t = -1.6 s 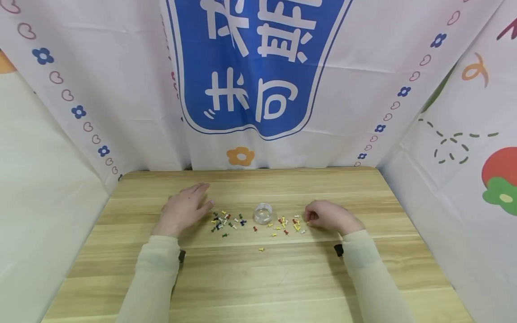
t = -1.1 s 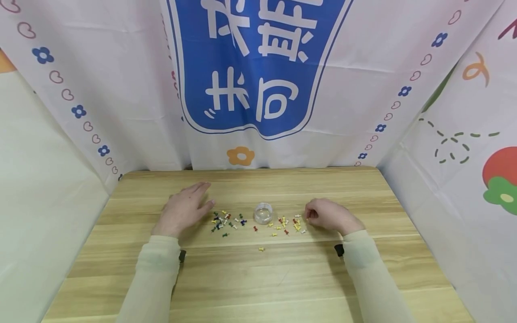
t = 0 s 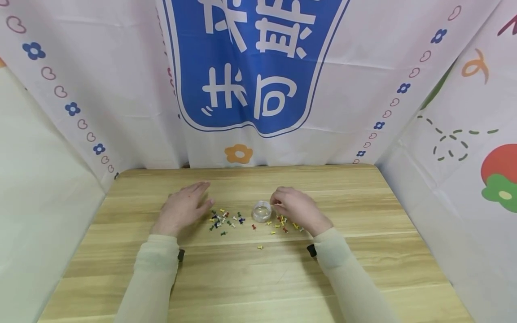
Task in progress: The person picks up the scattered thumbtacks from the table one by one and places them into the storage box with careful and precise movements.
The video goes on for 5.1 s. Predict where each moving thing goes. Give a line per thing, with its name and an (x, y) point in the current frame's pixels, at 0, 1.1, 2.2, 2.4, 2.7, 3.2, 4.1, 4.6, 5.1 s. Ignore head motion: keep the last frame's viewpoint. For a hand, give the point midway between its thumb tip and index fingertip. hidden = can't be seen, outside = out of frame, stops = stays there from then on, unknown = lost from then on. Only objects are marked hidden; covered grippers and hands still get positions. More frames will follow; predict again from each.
white thumbtack: (296, 214) (296, 214) (296, 214) (296, 214) (296, 214) (296, 215) (296, 211) (291, 208) (277, 207)
left hand: (205, 192) (232, 197) (254, 210) (254, 210) (256, 210) (256, 210) (265, 215) stops
right hand: (265, 207) (272, 201) (288, 204) (289, 210) (290, 213) (290, 214) (290, 211) (286, 208) (271, 208)

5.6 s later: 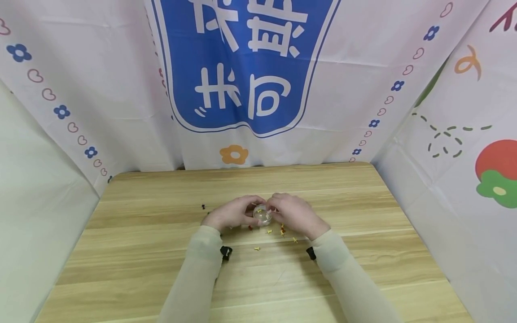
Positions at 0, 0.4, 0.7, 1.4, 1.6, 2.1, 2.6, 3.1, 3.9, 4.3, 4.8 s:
yellow thumbtack: hidden hidden (293, 219) (293, 218) (293, 218) (293, 217) (292, 214) (285, 207) (268, 211) hidden hidden
right hand: (262, 212) (274, 205) (282, 205) (287, 220) (286, 221) (288, 218) (286, 214) (282, 207) (262, 212) (265, 209) (280, 206)

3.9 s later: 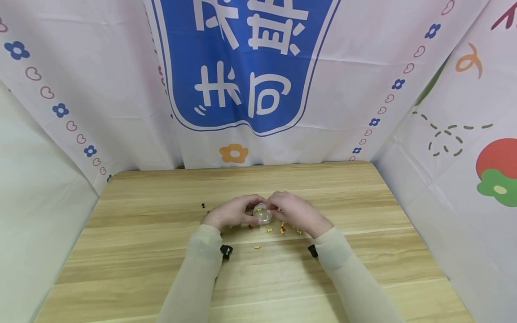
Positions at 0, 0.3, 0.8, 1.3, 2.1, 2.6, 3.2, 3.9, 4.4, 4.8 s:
red thumbtack: (287, 215) (287, 215) (287, 215) (287, 215) (288, 215) (289, 215) (286, 211) (286, 211) (280, 206) (272, 208)
right hand: (262, 211) (265, 208) (280, 205) (284, 213) (284, 217) (283, 215) (280, 211) (279, 209) (274, 205) (266, 208)

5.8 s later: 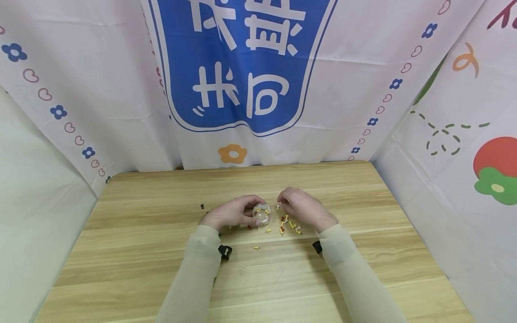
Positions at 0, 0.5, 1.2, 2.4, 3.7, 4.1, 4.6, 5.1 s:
white thumbtack: (278, 206) (277, 208) (282, 211) (284, 211) (274, 210) (268, 211) hidden hidden
right hand: (273, 204) (270, 210) (274, 212) (277, 210) (268, 211) (261, 212) (269, 209) (278, 212)

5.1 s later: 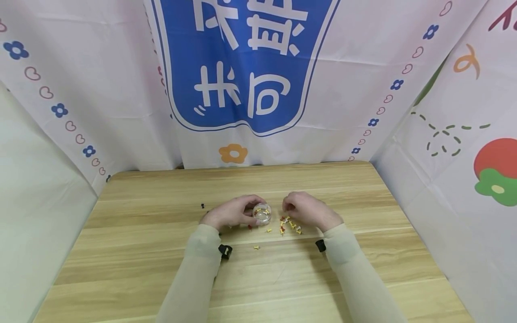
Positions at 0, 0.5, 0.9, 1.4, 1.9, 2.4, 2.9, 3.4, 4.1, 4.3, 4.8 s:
yellow thumbtack: (288, 217) (287, 218) (287, 218) (289, 217) (289, 216) (289, 216) (288, 213) (292, 218) (289, 217) (287, 215) (274, 209)
right hand: (278, 212) (280, 217) (281, 217) (284, 215) (284, 215) (284, 214) (282, 211) (289, 220) (285, 218) (280, 215) (268, 210)

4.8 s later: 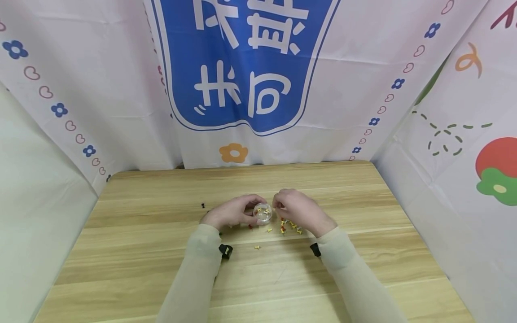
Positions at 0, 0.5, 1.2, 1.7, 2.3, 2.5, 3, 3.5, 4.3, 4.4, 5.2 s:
red thumbtack: (282, 218) (282, 218) (282, 218) (282, 217) (283, 216) (283, 216) (284, 215) (278, 213) (266, 211) (267, 211) hidden
right hand: (268, 210) (261, 211) (274, 211) (274, 217) (277, 217) stops

